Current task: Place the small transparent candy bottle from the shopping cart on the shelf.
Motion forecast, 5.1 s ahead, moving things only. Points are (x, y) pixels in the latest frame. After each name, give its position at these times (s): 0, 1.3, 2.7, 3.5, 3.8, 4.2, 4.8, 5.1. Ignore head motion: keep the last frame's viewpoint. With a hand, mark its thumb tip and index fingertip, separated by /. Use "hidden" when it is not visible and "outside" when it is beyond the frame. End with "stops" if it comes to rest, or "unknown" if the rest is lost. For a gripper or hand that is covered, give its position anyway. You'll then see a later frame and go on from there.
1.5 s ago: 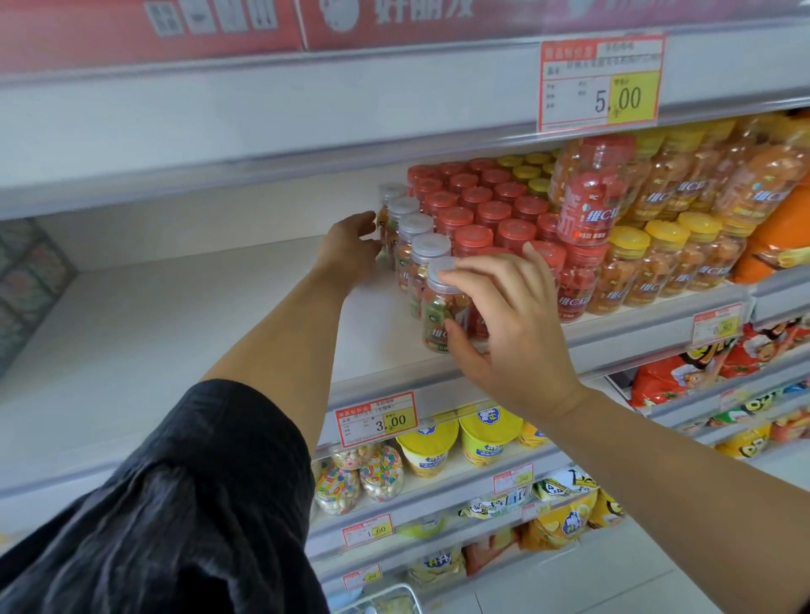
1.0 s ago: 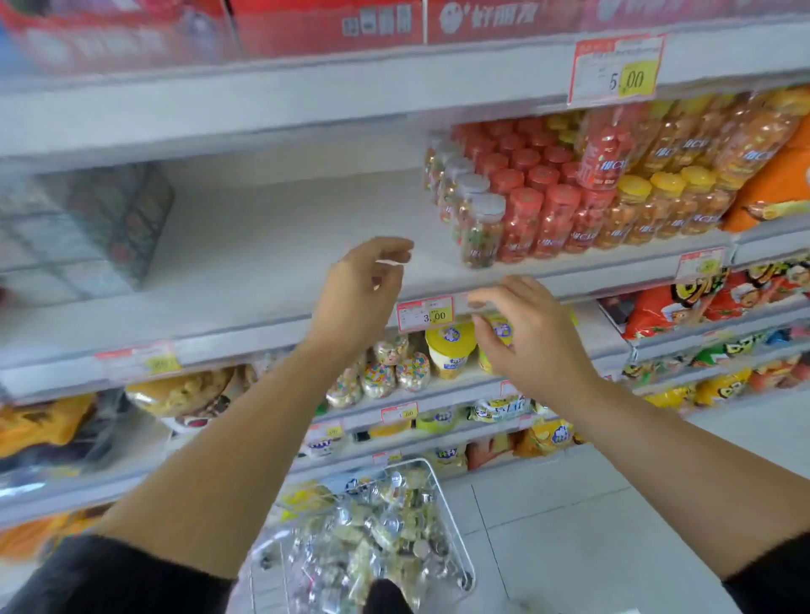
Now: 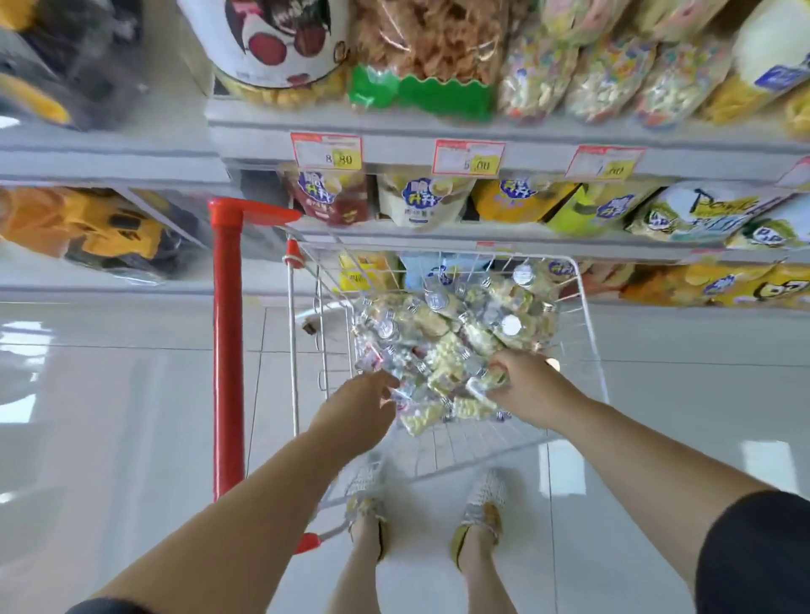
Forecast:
small clear candy bottle with silver cap: (491, 379) (564, 367) hidden hidden hidden hidden hidden hidden
left hand: (391, 402)/(400, 383) (446, 391)/(438, 359) unknown
right hand: (485, 398)/(484, 371) (535, 362)/(538, 356) unknown

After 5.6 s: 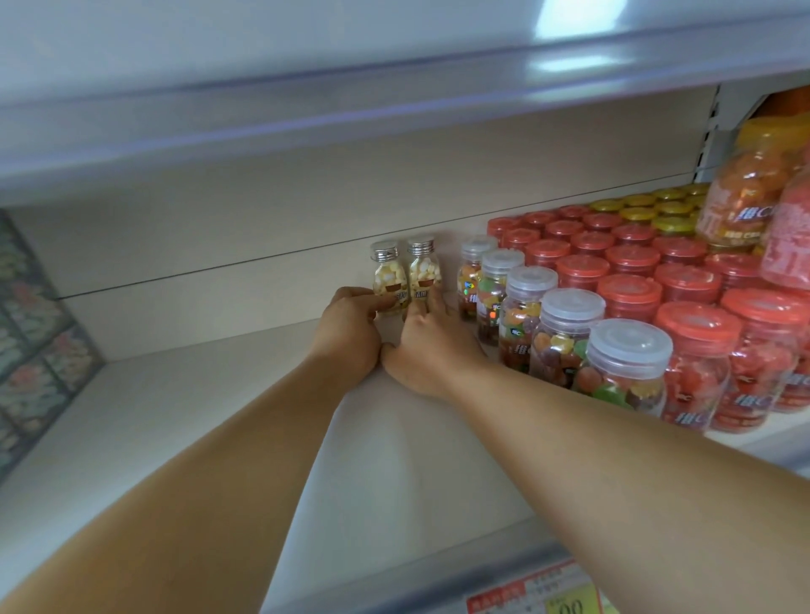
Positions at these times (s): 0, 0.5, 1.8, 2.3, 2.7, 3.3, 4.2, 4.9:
small clear candy bottle with silver cap: hidden hidden outside outside outside hidden (373, 362) (379, 346)
small clear candy bottle with silver cap: hidden hidden outside outside outside hidden (446, 325) (447, 321)
left hand: (370, 325)/(387, 304) (347, 328)/(379, 302) outside outside outside unknown
right hand: (384, 343)/(416, 292) (394, 352)/(406, 318) outside outside outside unknown

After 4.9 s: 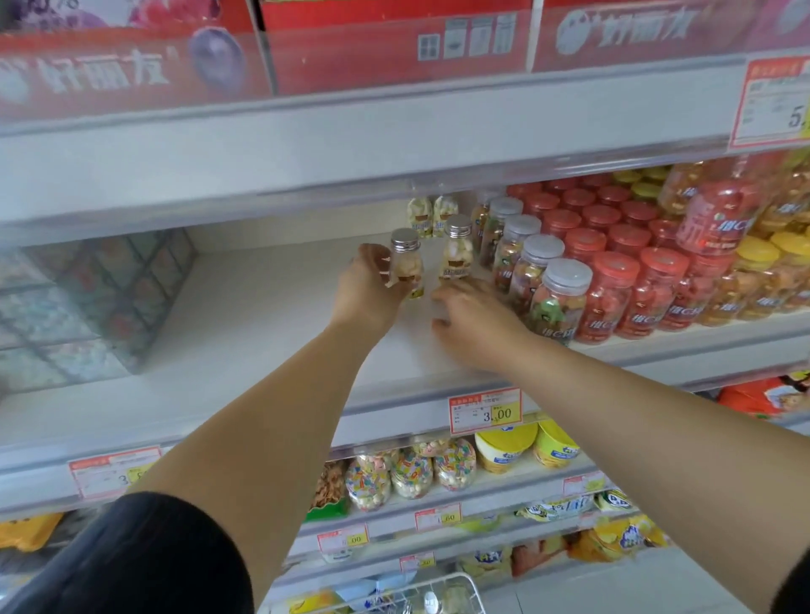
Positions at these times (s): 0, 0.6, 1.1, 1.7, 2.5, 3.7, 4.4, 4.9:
small clear candy bottle with silver cap: (406, 262) (413, 232) (421, 220) (421, 220) (421, 228) stops
small clear candy bottle with silver cap: (457, 249) (459, 236) (455, 222) stops
left hand: (415, 285)/(390, 263) (411, 279)/(424, 253) (405, 263)/(429, 252) (404, 257)/(428, 241) (384, 259)/(406, 241) outside outside outside
right hand: (435, 322)/(436, 304) (423, 296)/(442, 271) (413, 281)/(438, 255) (413, 278)/(442, 247) (408, 287)/(421, 267) outside/(438, 596) (421, 604)/outside outside

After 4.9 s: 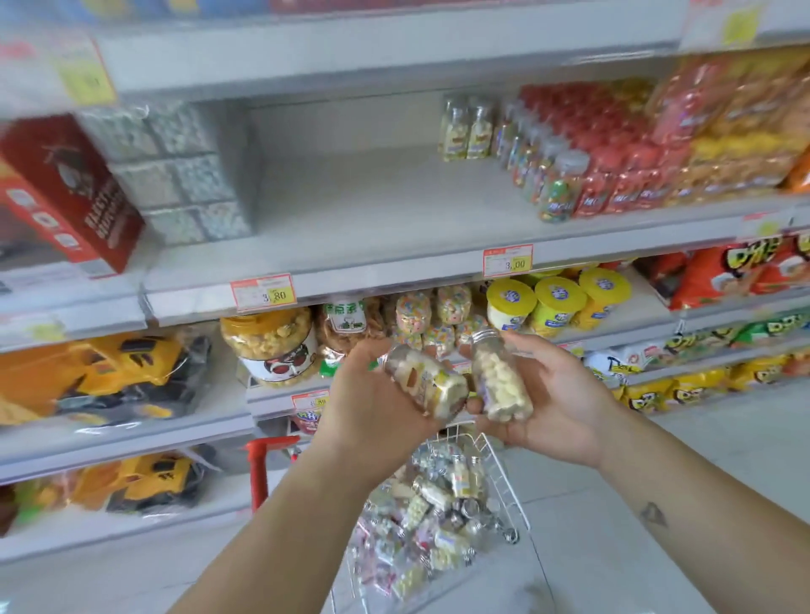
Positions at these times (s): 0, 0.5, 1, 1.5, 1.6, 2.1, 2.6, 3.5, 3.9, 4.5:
small clear candy bottle with silver cap: (424, 380) (443, 222) (435, 192) (451, 189) (450, 191) (454, 162) (459, 146) (468, 139) stops
small clear candy bottle with silver cap: (500, 377) (508, 199) (490, 185) (498, 183) (498, 183) (496, 155) (492, 140) stops
left hand: (402, 349)/(433, 359) (453, 234)/(447, 222) (443, 208)/(437, 171) (445, 232)/(438, 220) (454, 238)/(453, 223) (456, 200)/(460, 185) (455, 184)/(466, 166) (426, 218)/(448, 197) (379, 437)/(392, 418) (405, 539)/(406, 509)
right hand: (497, 338)/(455, 354) (490, 205)/(494, 204) (463, 198)/(498, 183) (494, 238)/(487, 229) (490, 235)/(480, 226) (473, 207)/(474, 213) (468, 197)/(472, 188) (478, 239)/(466, 236) (449, 442)/(442, 442) (440, 523)/(432, 510)

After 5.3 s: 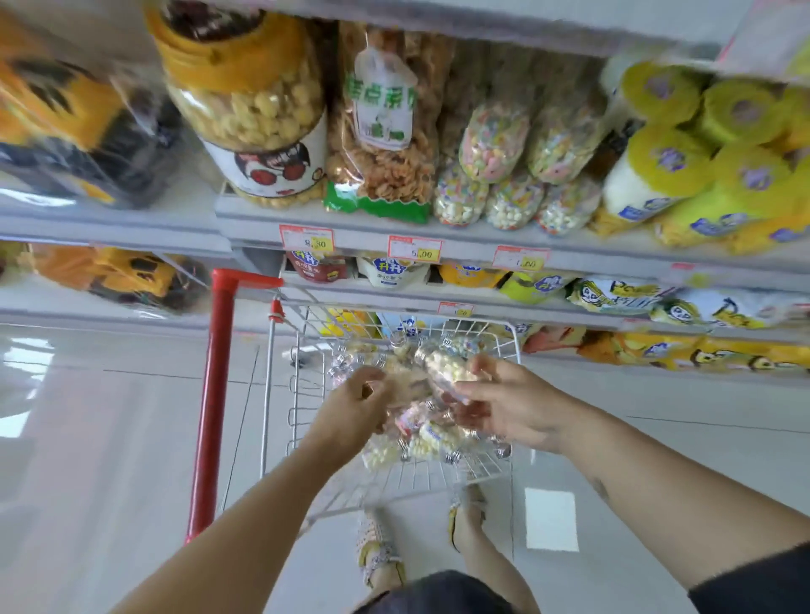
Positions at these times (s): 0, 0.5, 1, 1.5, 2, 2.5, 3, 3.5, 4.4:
small clear candy bottle with silver cap: (397, 384) (485, 264) outside outside outside outside outside outside outside
small clear candy bottle with silver cap: (448, 372) (692, 232) hidden outside outside outside outside outside outside
left hand: (391, 380)/(392, 386) (446, 140)/(470, 249) outside outside outside outside outside outside outside
right hand: (452, 397)/(466, 380) (750, 250)/(644, 228) unknown

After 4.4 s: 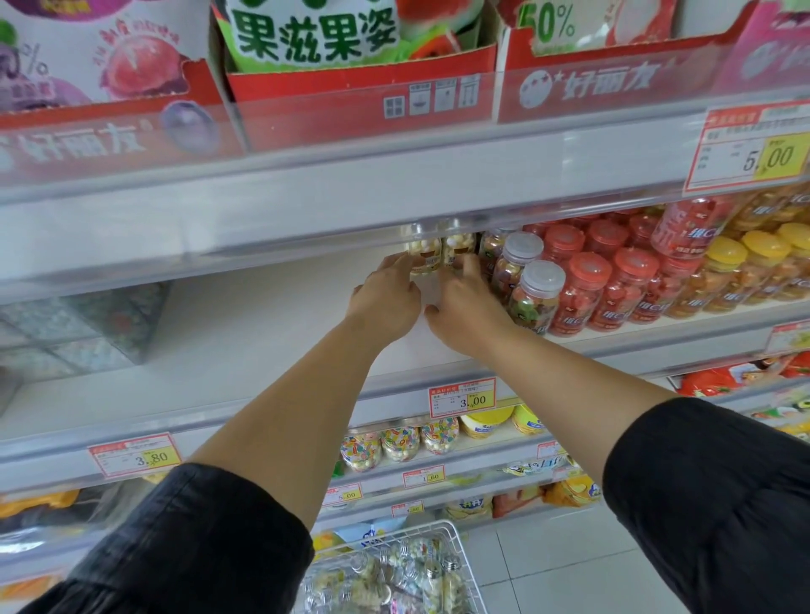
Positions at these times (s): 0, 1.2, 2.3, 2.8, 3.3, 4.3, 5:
small clear candy bottle with silver cap: hidden outside outside (361, 597) (402, 447) (417, 301) (431, 263)
small clear candy bottle with silver cap: hidden hidden (419, 607) (411, 547) (473, 404) (454, 293) (468, 260)
left hand: (404, 287)/(420, 258) outside outside outside/(379, 575) (449, 464)/(410, 425) (426, 331)/(396, 309) (424, 314)/(430, 290)
right hand: (434, 309)/(439, 279) outside/(443, 612) (420, 610)/(413, 591) (411, 540)/(411, 538) (468, 407)/(462, 415) (465, 381)/(445, 354) (446, 331)/(444, 323)

